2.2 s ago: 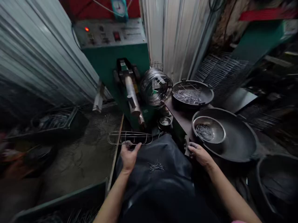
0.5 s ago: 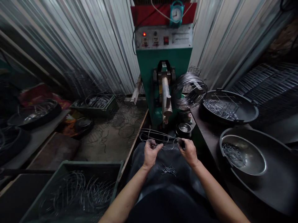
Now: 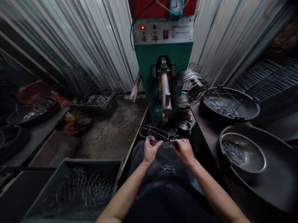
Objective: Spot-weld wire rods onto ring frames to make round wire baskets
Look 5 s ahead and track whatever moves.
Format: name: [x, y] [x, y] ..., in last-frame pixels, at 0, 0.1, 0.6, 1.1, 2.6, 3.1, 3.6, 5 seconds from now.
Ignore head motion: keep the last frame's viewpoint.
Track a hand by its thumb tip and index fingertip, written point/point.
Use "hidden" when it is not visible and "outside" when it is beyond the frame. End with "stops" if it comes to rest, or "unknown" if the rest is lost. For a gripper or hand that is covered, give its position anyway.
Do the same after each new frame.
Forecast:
round wire basket: [158, 135] [158, 136] [159, 136] [159, 137] [162, 140] [161, 129] [163, 128] [161, 127]
flat dark metal hand tool: [176, 144] [179, 142] [180, 141] [174, 147] [180, 141] [177, 126] [177, 126] [180, 125]
left hand: [161, 141]/[155, 140] [162, 142]/[155, 141] [162, 143]/[155, 142] [167, 142]/[156, 142] [173, 153]/[165, 145] [169, 138]/[163, 134] [169, 136]/[164, 133] [161, 129]/[156, 130]
right hand: [176, 144]/[174, 142] [177, 143]/[175, 140] [175, 145]/[176, 141] [173, 152]/[172, 147] [174, 143]/[174, 141] [171, 129]/[172, 128] [172, 127]/[172, 127] [176, 127]/[175, 124]

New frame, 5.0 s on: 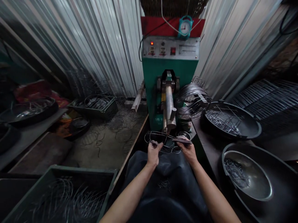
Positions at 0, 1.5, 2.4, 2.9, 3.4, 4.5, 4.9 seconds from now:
flat dark metal hand tool: [182, 141] [185, 138] [184, 142] [183, 141] [178, 145] [189, 140] [189, 143]
left hand: [162, 143]/[156, 143] [166, 147]/[157, 142] [165, 147]/[157, 145] [160, 146]/[158, 147] [159, 149]/[155, 146] [170, 148]/[160, 144] [170, 145]/[165, 145]
right hand: [178, 142]/[177, 139] [180, 139]/[179, 137] [179, 144]/[178, 141] [178, 143]/[177, 139] [175, 147]/[174, 144] [185, 141]/[183, 140] [185, 144]/[184, 141]

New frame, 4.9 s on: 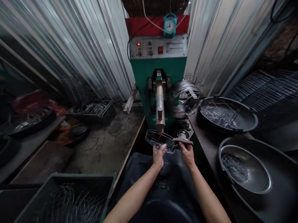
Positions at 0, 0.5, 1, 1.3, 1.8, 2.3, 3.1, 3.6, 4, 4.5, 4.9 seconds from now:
round wire basket: [162, 141] [159, 143] [157, 141] [157, 140] [159, 141] [161, 141] [159, 146] [154, 147] [156, 149] [156, 150] [156, 145]
flat dark metal hand tool: [183, 141] [182, 139] [175, 138] [173, 137] [178, 133] [187, 141] [179, 139] [173, 144] [174, 145] [171, 142] [172, 142]
left hand: [164, 144]/[160, 145] [157, 146]/[156, 147] [155, 143]/[155, 145] [155, 142]/[155, 144] [155, 143]/[157, 146] [174, 150]/[167, 146] [164, 151]/[159, 151] [162, 154]/[156, 153] [162, 154]/[157, 153] [162, 154]/[156, 153] [161, 150]/[156, 150]
right hand: [179, 142]/[178, 139] [178, 141]/[176, 139] [170, 141]/[170, 139] [169, 139]/[168, 137] [173, 136]/[173, 134] [184, 142]/[182, 139] [174, 143]/[173, 141] [170, 147]/[168, 144] [170, 147]/[168, 143] [168, 146]/[166, 144] [168, 144]/[166, 142]

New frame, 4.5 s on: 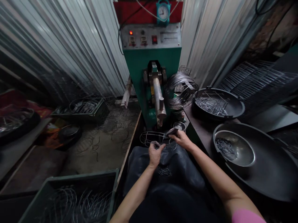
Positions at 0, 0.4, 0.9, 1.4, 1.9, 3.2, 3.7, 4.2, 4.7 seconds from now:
round wire basket: [158, 140] [157, 136] [158, 132] [159, 131] [159, 131] [159, 132] [161, 132] [166, 134] [165, 134]
flat dark metal hand tool: [172, 131] [172, 131] [170, 127] [170, 123] [179, 125] [169, 123] [182, 125] [189, 127] [201, 136]
left hand: [163, 144]/[158, 144] [162, 140]/[157, 141] [162, 136]/[157, 136] [162, 133]/[158, 134] [162, 133]/[157, 134] [151, 132]/[151, 135] [164, 137]/[154, 136] [165, 136]/[159, 134] [164, 141]/[158, 135]
right hand: [169, 135]/[167, 134] [168, 133]/[167, 132] [166, 129]/[166, 128] [166, 126]/[166, 126] [175, 127]/[174, 126] [166, 125]/[166, 125] [179, 128]/[178, 127] [186, 127]/[184, 126] [197, 137]/[198, 134]

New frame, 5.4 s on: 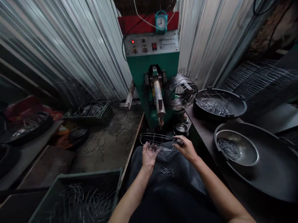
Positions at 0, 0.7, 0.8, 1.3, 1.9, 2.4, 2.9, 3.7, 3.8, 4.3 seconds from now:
round wire basket: [158, 141] [157, 141] [156, 139] [156, 139] [159, 136] [159, 131] [157, 131] [159, 130] stops
flat dark metal hand tool: [178, 141] [192, 136] [192, 134] [176, 137] [173, 130] [171, 127] [169, 126] [173, 122] [175, 122] [186, 128]
left hand: [147, 143]/[149, 145] [147, 141]/[148, 143] [147, 141]/[148, 143] [152, 140]/[150, 142] [153, 136]/[153, 138] [153, 133]/[153, 134] [153, 133]/[152, 134] [159, 132]/[156, 132] [162, 132]/[157, 133] [153, 133]/[157, 134]
right hand: [173, 144]/[173, 139] [190, 135]/[185, 133] [191, 134]/[186, 134] [172, 140]/[171, 134] [168, 132]/[168, 131] [167, 129]/[168, 128] [165, 127]/[165, 126] [168, 123]/[169, 123] [173, 122]/[174, 122] [182, 129]/[180, 127]

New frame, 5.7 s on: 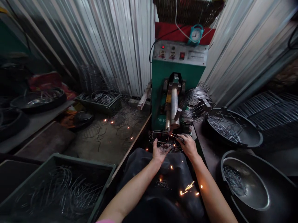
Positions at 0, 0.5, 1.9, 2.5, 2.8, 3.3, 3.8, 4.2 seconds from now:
round wire basket: [166, 141] [163, 142] [155, 144] [153, 170] [155, 171] [150, 167] [142, 156] [136, 148]
flat dark metal hand tool: [179, 137] [228, 216] [188, 166] [202, 185] [195, 183] [192, 181] hidden hidden
left hand: [156, 139]/[162, 143] [155, 146]/[163, 149] [147, 143]/[148, 146] [162, 168]/[157, 163] [153, 166]/[149, 158] [139, 159]/[133, 159] unknown
right hand: [177, 139]/[175, 136] [226, 219]/[223, 212] [184, 166]/[184, 160] [197, 183]/[194, 179] [191, 182]/[189, 178] [188, 180]/[186, 178] [172, 186]/[170, 180] [166, 189]/[165, 182]

